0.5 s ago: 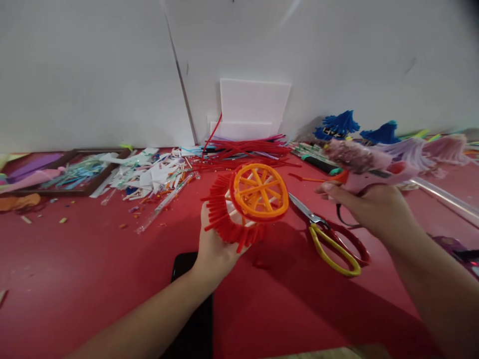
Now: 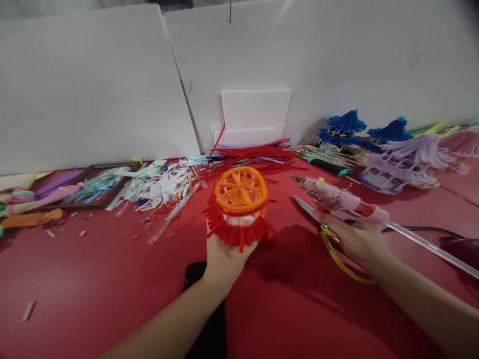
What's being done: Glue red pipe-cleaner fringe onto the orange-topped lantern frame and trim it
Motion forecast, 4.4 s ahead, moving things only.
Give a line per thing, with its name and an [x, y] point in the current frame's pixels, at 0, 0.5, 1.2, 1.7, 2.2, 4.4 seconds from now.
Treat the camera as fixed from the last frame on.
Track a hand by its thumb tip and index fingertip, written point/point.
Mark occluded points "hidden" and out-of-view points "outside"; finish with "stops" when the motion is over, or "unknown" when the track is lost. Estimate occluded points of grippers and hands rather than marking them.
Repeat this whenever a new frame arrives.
orange and red pipe-cleaner lantern frame: [239, 206] [240, 214] [242, 215] [244, 216] [245, 217] [242, 214]
pink hot glue gun: [344, 202] [352, 253] [353, 270] [354, 269] [357, 264] hidden
left hand: [254, 225]/[239, 213] [268, 242]/[257, 232] [265, 249]/[253, 231] [265, 251]/[253, 235] [267, 251]/[257, 236] [267, 251]/[257, 229]
right hand: [317, 211]/[313, 209] [322, 249]/[309, 235] [329, 261]/[317, 247] [329, 262]/[322, 252] [332, 259]/[328, 251] unknown

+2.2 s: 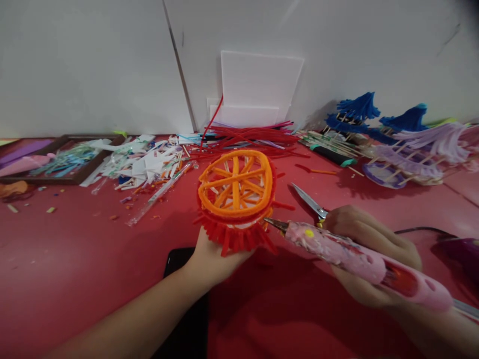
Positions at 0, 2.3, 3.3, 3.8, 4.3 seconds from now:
pink hot glue gun: [363, 262] hidden hidden hidden [375, 253]

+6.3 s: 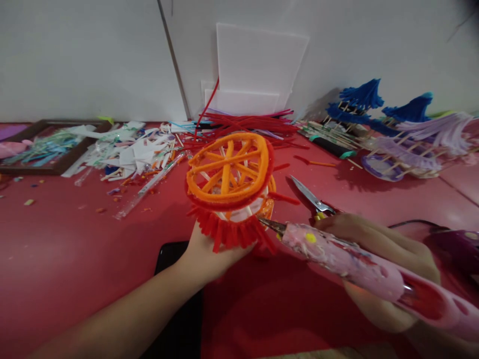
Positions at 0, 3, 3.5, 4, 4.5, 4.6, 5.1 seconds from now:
orange and red pipe-cleaner lantern frame: [231, 189] [242, 201] [242, 201] [219, 181] [206, 178] [204, 177] [201, 177]
pink hot glue gun: [370, 272] [383, 268] [380, 276] [351, 209] [340, 184] [344, 190] [344, 190]
left hand: [256, 237]/[243, 203] [267, 263]/[265, 229] [262, 252]/[274, 238] [243, 213]/[236, 192] [238, 205]/[229, 183] [237, 205]/[228, 185] [236, 205]/[229, 197]
right hand: [338, 260]/[324, 246] [354, 257]/[337, 241] [342, 257]/[331, 243] unknown

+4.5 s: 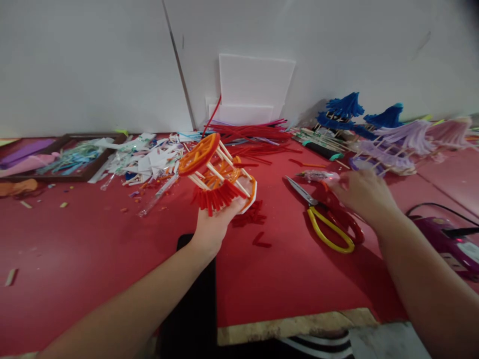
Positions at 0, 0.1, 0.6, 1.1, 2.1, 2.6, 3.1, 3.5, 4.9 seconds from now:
orange and red pipe-cleaner lantern frame: [217, 177] [215, 176] [213, 176] [231, 186] [248, 189] [252, 189] [242, 185] [222, 175] [246, 185]
left hand: [243, 197]/[235, 181] [242, 196]/[234, 182] [241, 197]/[235, 191] [259, 217]/[249, 202] [268, 224]/[260, 202] [267, 226]/[257, 214] [254, 224]/[247, 210] [247, 202]/[241, 197] [257, 222]/[250, 217]
right hand: [327, 175]/[328, 168] [318, 182]/[316, 178] [266, 225]/[261, 234] [273, 215]/[275, 218] [274, 215]/[276, 221] [274, 219]/[282, 226] [279, 209]/[276, 216] [274, 244]/[269, 247] [279, 217]/[278, 211]

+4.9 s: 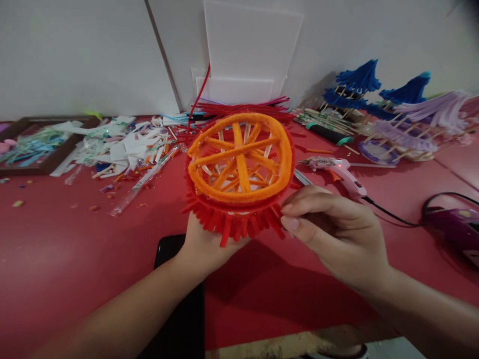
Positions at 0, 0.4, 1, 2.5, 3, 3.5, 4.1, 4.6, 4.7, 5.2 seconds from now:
orange and red pipe-cleaner lantern frame: [239, 177] hidden hidden [179, 158] [185, 161] [202, 167] [235, 175] [241, 179] stops
short red pipe-cleaner piece: hidden hidden hidden hidden [268, 177] [268, 161] [286, 203] [278, 205] stops
right hand: [283, 220]/[284, 215] [282, 221]/[276, 214] [284, 222]/[277, 217] [239, 227]/[230, 198] [260, 180]/[257, 182] [267, 166]/[265, 168] [298, 215]/[290, 213] [297, 217]/[283, 214] [297, 217]/[282, 214] [295, 214]/[279, 211]

